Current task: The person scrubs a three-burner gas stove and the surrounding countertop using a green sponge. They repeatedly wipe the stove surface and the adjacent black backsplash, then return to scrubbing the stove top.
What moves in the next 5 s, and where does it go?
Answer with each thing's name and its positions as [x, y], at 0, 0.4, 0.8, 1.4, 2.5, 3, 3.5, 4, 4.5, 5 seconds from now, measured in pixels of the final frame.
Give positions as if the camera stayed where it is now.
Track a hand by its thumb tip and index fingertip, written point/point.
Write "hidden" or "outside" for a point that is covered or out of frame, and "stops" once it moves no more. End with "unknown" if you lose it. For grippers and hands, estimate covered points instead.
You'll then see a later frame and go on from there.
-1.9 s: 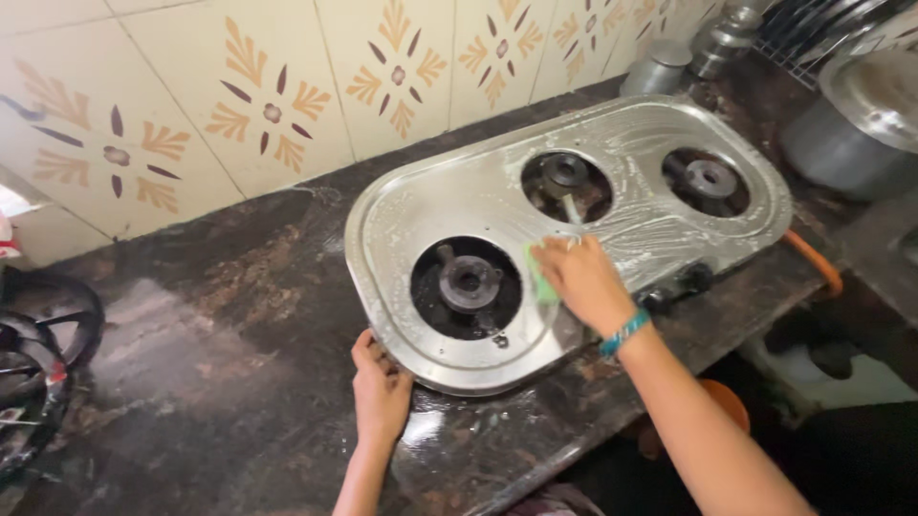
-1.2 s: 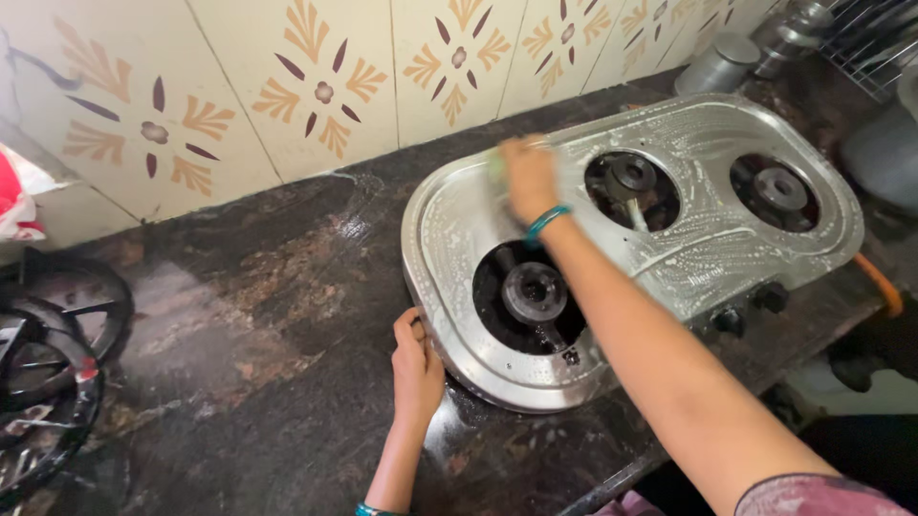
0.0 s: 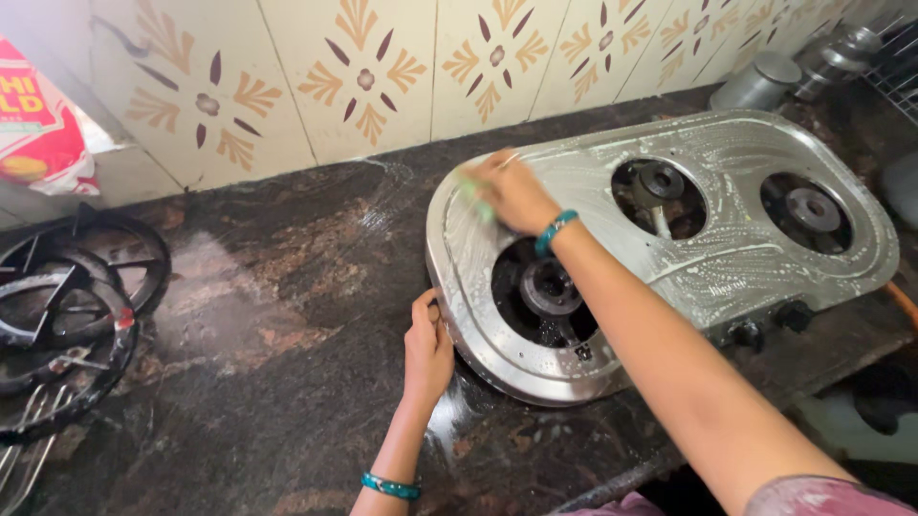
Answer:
green sponge: [476, 193] [449, 248] [521, 336] [465, 290] [631, 274] [574, 193] [608, 269] [603, 255] [477, 298] [580, 369]
left hand: [439, 322]/[436, 288] [442, 318]/[437, 290] [440, 314]/[443, 293] [434, 325]/[439, 304] [481, 340]/[465, 319] [466, 307]/[434, 283] [465, 307]/[438, 285] [462, 309]/[438, 290] [460, 311]/[439, 292] [458, 306]/[434, 282]
right hand: [469, 207]/[449, 184] [452, 262]/[427, 235] [511, 380]/[501, 338] [450, 333]/[439, 288] [632, 283]/[615, 256] [567, 214]/[553, 183] [602, 282]/[594, 242] [597, 278]/[586, 241] [481, 315]/[487, 289] [588, 386]/[566, 350]

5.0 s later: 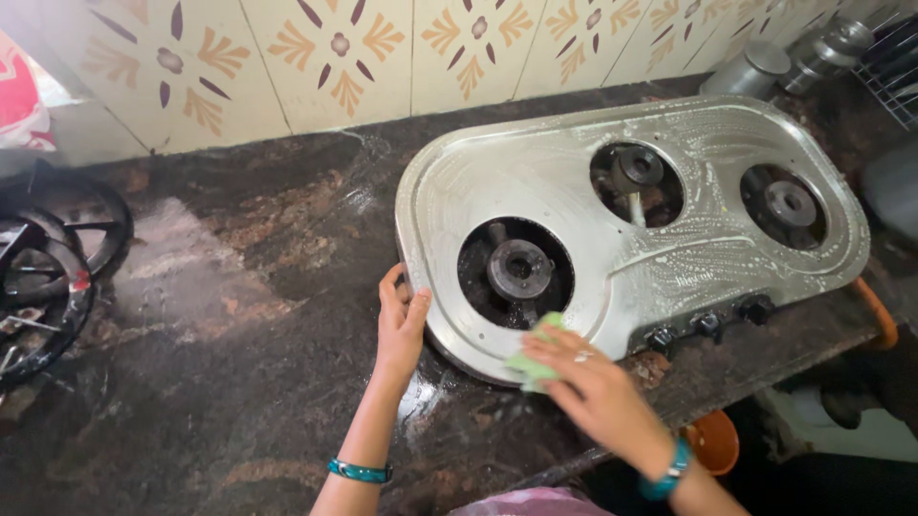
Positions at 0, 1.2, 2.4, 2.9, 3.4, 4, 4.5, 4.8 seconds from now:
green sponge: [538, 354] [578, 116] [670, 247] [702, 227] [711, 116] [829, 245] [663, 226] [751, 246]
left hand: [423, 289]/[402, 265] [468, 184]/[465, 152] [588, 230]/[583, 197] [682, 265]/[675, 224] [710, 275]/[691, 221] [709, 276]/[693, 224] [673, 298]/[646, 226] [652, 318]/[617, 240]
right hand: [544, 372]/[525, 335] [589, 130]/[569, 106] [679, 264]/[667, 237] [702, 240]/[700, 216] [714, 128]/[709, 106] [832, 246]/[838, 236] [658, 240]/[659, 225] [732, 246]/[736, 225]

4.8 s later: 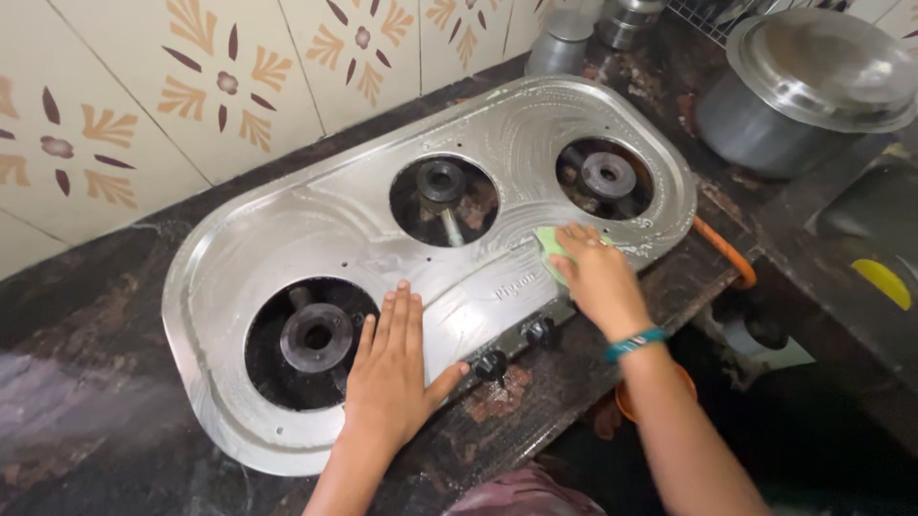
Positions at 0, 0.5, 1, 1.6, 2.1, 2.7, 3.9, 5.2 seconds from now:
green sponge: [561, 249] [553, 257] [518, 274] [497, 228] [450, 252] [458, 267] [457, 269] [172, 287]
left hand: [463, 366]/[406, 293] [461, 367]/[397, 294] [457, 382]/[379, 289] [429, 362]/[352, 269] [429, 358]/[351, 266] [426, 356]/[350, 263] [419, 356]/[336, 269] [277, 411]/[151, 394]
right hand: [541, 255]/[544, 230] [542, 270]/[534, 238] [520, 295]/[504, 264] [488, 243]/[474, 216] [433, 264]/[442, 245] [457, 290]/[447, 264] [456, 292]/[446, 264] [193, 310]/[152, 279]

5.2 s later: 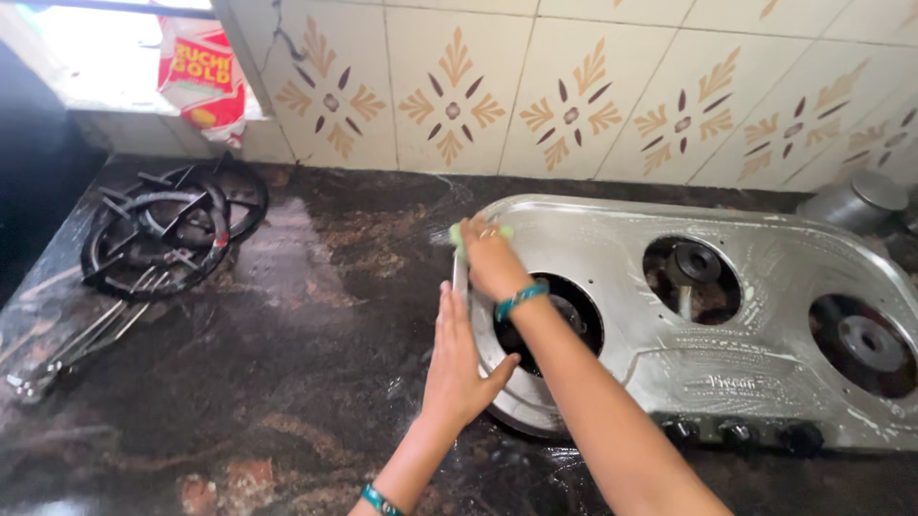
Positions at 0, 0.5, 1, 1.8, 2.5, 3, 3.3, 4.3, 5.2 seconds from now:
green sponge: [470, 234] [385, 385] [345, 325] [342, 361] [349, 304] [337, 300] [289, 380] [387, 300] [358, 418]
left hand: [513, 362]/[451, 296] [343, 419]/[306, 371] [286, 379]/[260, 344] [288, 346]/[277, 310] [271, 340]/[280, 319] [267, 329]/[263, 309] [225, 335]/[237, 314] [246, 396]/[205, 359] [261, 450]/[216, 415]
right hand: [472, 256]/[463, 221] [407, 399]/[391, 370] [336, 370]/[322, 346] [356, 377]/[339, 358] [347, 324]/[338, 308] [340, 319]/[320, 309] [298, 404]/[270, 395] [377, 322]/[365, 305] [372, 441]/[349, 416]

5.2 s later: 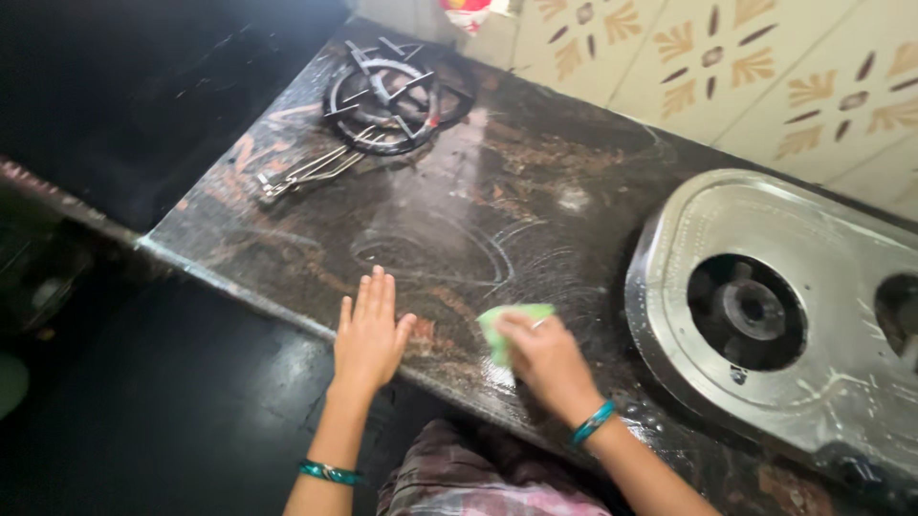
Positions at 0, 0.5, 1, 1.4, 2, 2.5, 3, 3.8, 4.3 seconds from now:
green sponge: [511, 328] [375, 311] [405, 215] [380, 212] [323, 241] [273, 242] [318, 252] [436, 221] [438, 221]
left hand: [416, 320]/[391, 276] [347, 281]/[317, 245] [319, 239]/[282, 206] [307, 225]/[278, 190] [271, 224]/[266, 198] [212, 229]/[208, 209] [288, 235]/[271, 202] [311, 237]/[298, 203] [317, 258]/[296, 225]
right hand: [516, 352]/[505, 323] [399, 335]/[372, 309] [411, 245]/[398, 215] [391, 237]/[377, 213] [348, 270]/[323, 244] [297, 273]/[264, 248] [333, 283]/[313, 263] [436, 244]/[426, 220] [435, 244]/[427, 221]

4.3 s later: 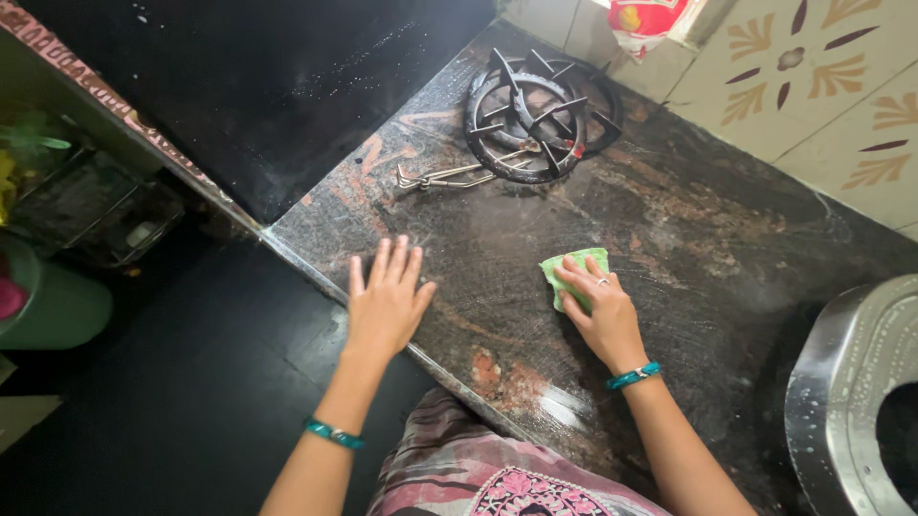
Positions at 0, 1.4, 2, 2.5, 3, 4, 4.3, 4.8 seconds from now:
green sponge: [575, 277] [578, 301] [578, 301] [578, 301] [585, 309] [601, 324] [461, 348] [389, 261]
small scrap of debris: hidden [483, 283] [560, 333] outside hidden hidden hidden hidden
left hand: [435, 289]/[418, 249] [474, 268]/[471, 269] [523, 295]/[524, 288] [602, 366]/[607, 353] [467, 318]/[466, 311] [416, 374]/[399, 345] [392, 310]/[344, 279] [374, 290]/[323, 261]
right hand: [563, 297]/[558, 270] [544, 310]/[548, 277] [570, 335]/[568, 327] outside outside [560, 322]/[578, 290] [467, 360]/[456, 342] [428, 271]/[397, 252]

